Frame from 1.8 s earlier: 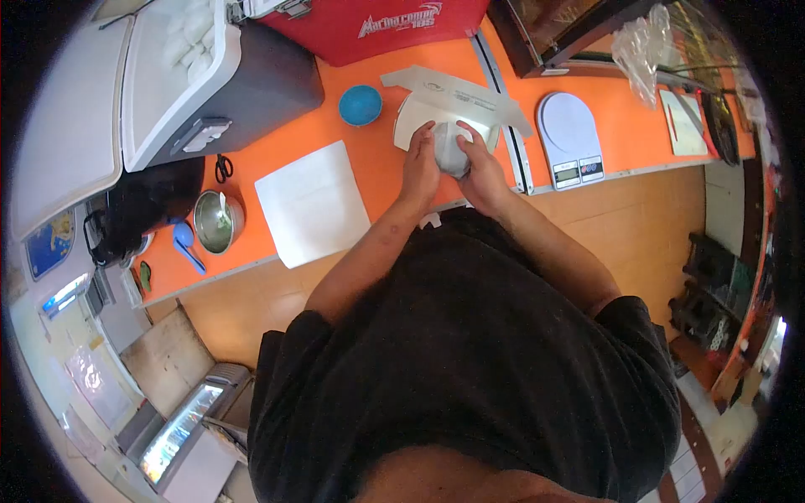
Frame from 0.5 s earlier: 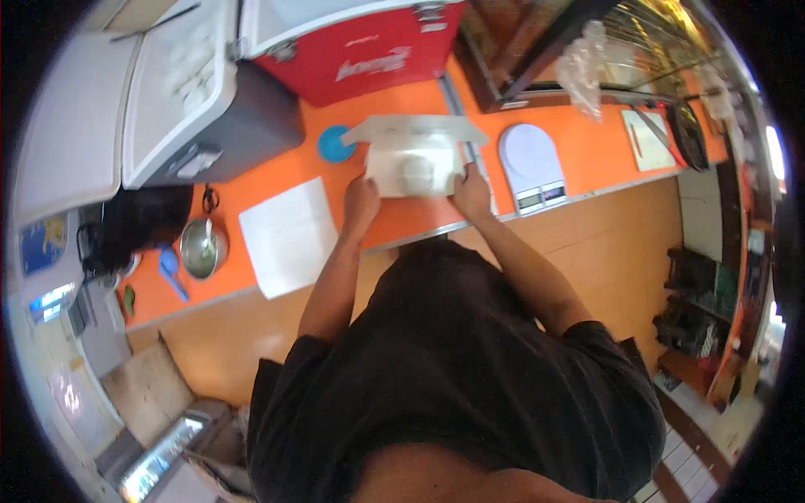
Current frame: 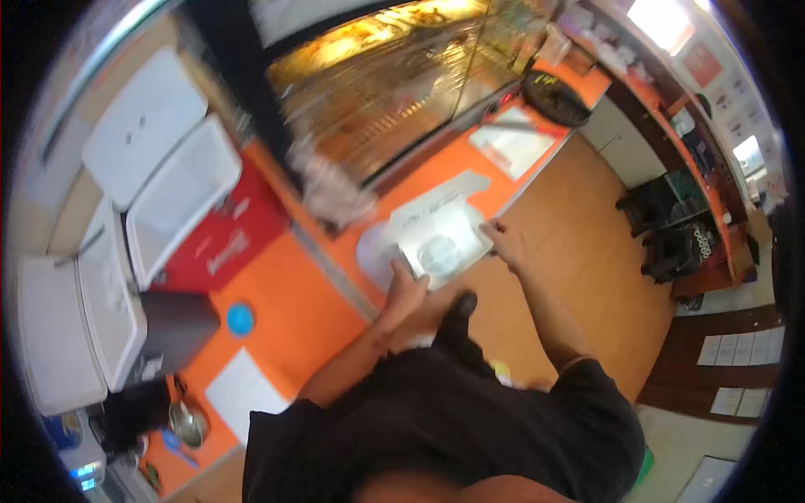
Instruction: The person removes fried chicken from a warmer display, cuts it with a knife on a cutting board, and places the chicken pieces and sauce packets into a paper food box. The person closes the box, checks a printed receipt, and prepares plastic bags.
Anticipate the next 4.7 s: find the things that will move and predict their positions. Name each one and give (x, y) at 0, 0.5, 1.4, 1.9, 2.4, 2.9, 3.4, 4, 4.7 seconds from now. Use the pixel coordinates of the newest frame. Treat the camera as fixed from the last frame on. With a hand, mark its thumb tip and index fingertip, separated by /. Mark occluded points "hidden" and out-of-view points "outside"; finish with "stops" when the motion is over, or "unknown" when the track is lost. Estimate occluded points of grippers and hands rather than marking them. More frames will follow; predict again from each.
white paper food box: (439, 239) (465, 177) (474, 171) stops
clear plastic glove: hidden (552, 47) (552, 47) (547, 47) (551, 67) (555, 80) (560, 85) (551, 121) (516, 47)
left hand: (418, 277)/(402, 263) (440, 199)/(428, 191) (551, 65)/(546, 58) (544, 39)/(539, 34) (558, 71)/(551, 72) (566, 96)/(559, 95) (559, 97)/(559, 91) (525, 113)/(513, 111) (512, 27)/(495, 22)
right hand: (481, 226)/(481, 230) (497, 183)/(496, 185) (577, 1)/outside (545, 60)/(543, 54) (561, 78)/(556, 72) (569, 91)/(570, 86) (571, 99)/(572, 96) (575, 141)/(577, 137) (555, 137)/(547, 129)

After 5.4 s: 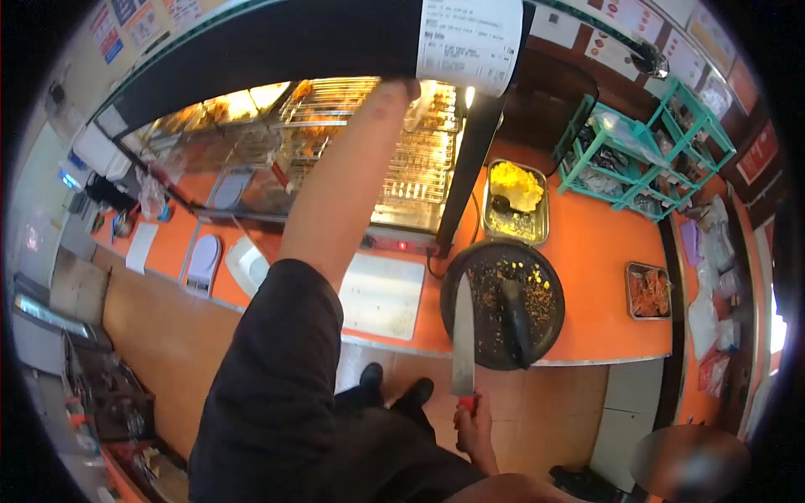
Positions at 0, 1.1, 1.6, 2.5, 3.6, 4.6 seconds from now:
red-handled knife: (464, 352) (382, 299) (377, 298) (390, 289) (361, 304) (366, 302)
left hand: (430, 55)/(434, 58) (406, 340)/(411, 335) (405, 336)/(402, 335) (411, 338)/(414, 333) (396, 341)/(391, 340) (401, 342)/(400, 339)
right hand: (462, 406)/(466, 395) (407, 359)/(411, 355) (397, 363)/(401, 343) (403, 358)/(414, 341) (390, 363)/(394, 361) (392, 365)/(395, 367)

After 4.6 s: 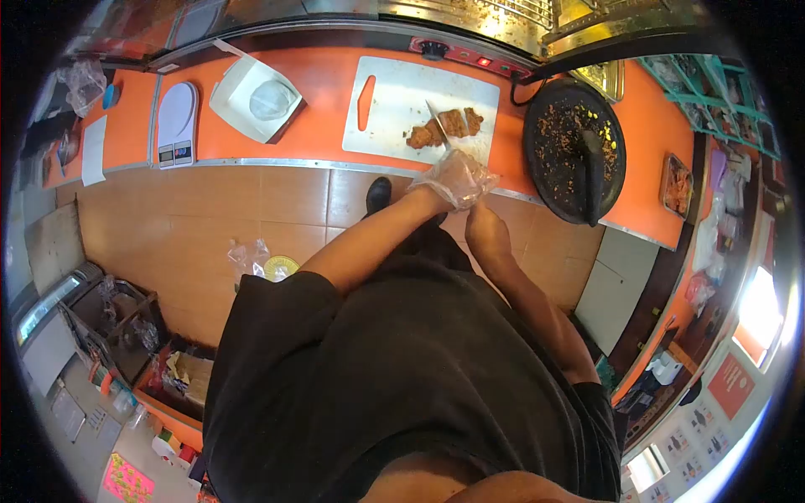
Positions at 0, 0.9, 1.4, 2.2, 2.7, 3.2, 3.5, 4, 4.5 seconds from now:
red-handled knife: (441, 130) (438, 129) (518, 222) (518, 208) (472, 198) (440, 123) (453, 112) stops
fried chicken: (444, 128) (444, 128) (450, 120) (311, 117) (309, 103) (311, 106) stops
clear plastic glove: (458, 179) (458, 175) (444, 124) (289, 145) (251, 124) (249, 135) (316, 165) (412, 164) (446, 127)
left hand: (486, 183)/(483, 179) (483, 186)/(471, 175) (449, 162)/(482, 141) (308, 113)/(304, 105) (281, 114)/(280, 112) (277, 124)/(280, 107) (337, 139)/(311, 110) (413, 231)/(412, 200) (249, 73)/(234, 62)
right hand: (472, 210)/(473, 211) (469, 208)/(468, 206) (511, 251)/(510, 252) (516, 248)/(518, 239) (476, 241)/(480, 246) (461, 161)/(473, 146) (330, 237)/(342, 186) (415, 143)/(421, 146) (466, 124)/(473, 118)

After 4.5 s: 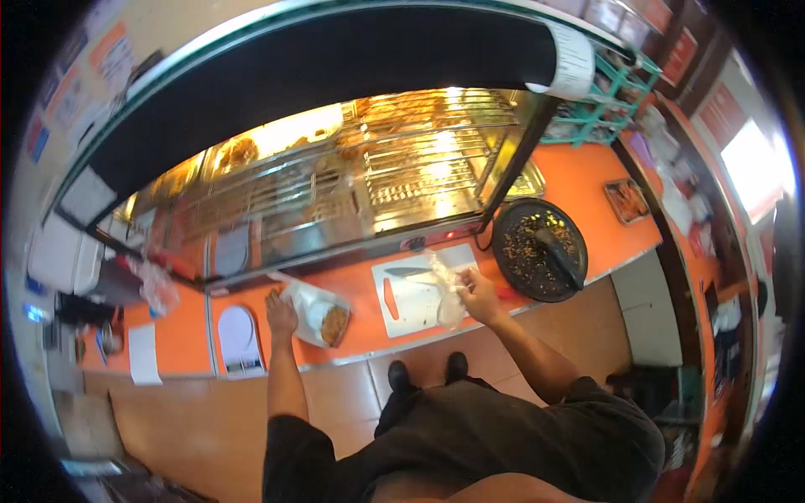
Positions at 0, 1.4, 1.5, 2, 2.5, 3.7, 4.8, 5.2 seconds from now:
white paper food box: (316, 313) (316, 313) (330, 312) (345, 324) (386, 330) (600, 219) (608, 212) (605, 208)
clear plastic glove: (448, 292) (506, 187) (506, 187) (506, 187) (506, 187) (506, 187) hidden hidden
left hand: (290, 297)/(274, 289) (294, 315)/(273, 316) (296, 322)/(284, 318) (313, 342)/(316, 346) (366, 370)/(363, 368) (605, 228)/(596, 209) (607, 224)/(599, 210) (625, 239)/(625, 233)
right hand: (458, 283)/(460, 277) (383, 316)/(396, 297) (367, 313)/(382, 290) (384, 309)/(382, 306) (450, 308)/(444, 301) (628, 200)/(626, 205) (583, 142)/(587, 141) (604, 149)/(609, 148)

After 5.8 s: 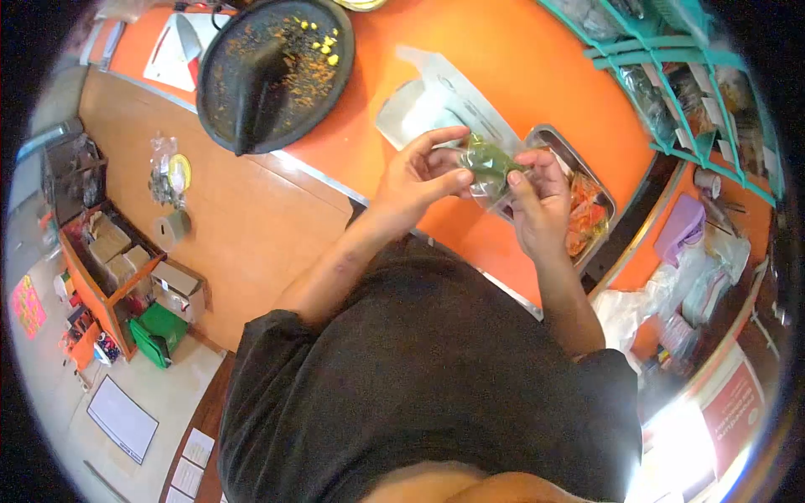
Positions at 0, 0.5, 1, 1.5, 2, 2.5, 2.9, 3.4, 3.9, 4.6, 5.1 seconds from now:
fried chicken: (460, 161) (460, 161) (460, 161) (460, 161) (460, 161) (448, 160) (444, 147) (444, 147) (444, 153) (444, 159) (438, 152)
slice of fried chicken: hidden hidden hidden hidden hidden hidden (474, 155) (482, 165) (428, 153) stops
green sauce packet: (488, 167) hidden hidden hidden (443, 98) stops
clear plastic glove: hidden hidden hidden hidden (250, 111) (480, 183) (499, 184) (500, 209) (462, 191) (479, 171) (493, 208)
left hand: (466, 173)/(465, 136) (142, 102)/(148, 92) unknown
right hand: (511, 175)/(519, 154) (445, 114)/(450, 107) (250, 68)/(253, 55) (121, 131)/(118, 123) (292, 112)/(274, 87) (456, 165)/(470, 141) (465, 161)/(478, 143) (499, 177)/(499, 155) (429, 169)/(449, 142) (455, 165)/(459, 149) (471, 163)/(463, 162)

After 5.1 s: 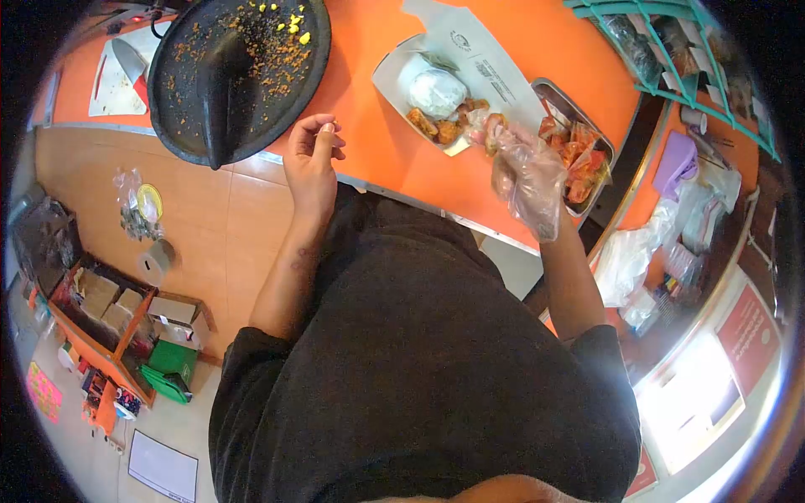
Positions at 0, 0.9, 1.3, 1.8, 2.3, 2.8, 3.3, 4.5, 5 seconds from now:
fried chicken: (458, 123) (454, 123) (457, 122) (463, 124) (487, 123) (504, 99) (514, 146) (511, 156) (351, 97)
clear plastic glove: (527, 176) (488, 135) (492, 138) (506, 155) (525, 165) (525, 150) (553, 172) (555, 179) (402, 126)
left hand: (328, 125)/(332, 120) (387, 94)/(371, 82) (382, 98)/(368, 86) (384, 97)/(369, 87) (384, 98)/(369, 86) (386, 98)/(369, 86) (385, 100)/(368, 88) (384, 101)/(366, 89) (269, 147)/(261, 134)
right hand: (499, 131)/(483, 130) (460, 132)/(460, 120) (465, 135)/(468, 120) (485, 130)/(481, 128) (499, 135)/(501, 130) (522, 119)/(526, 102) (511, 146)/(542, 123) (503, 162)/(531, 128) (355, 99)/(356, 72)

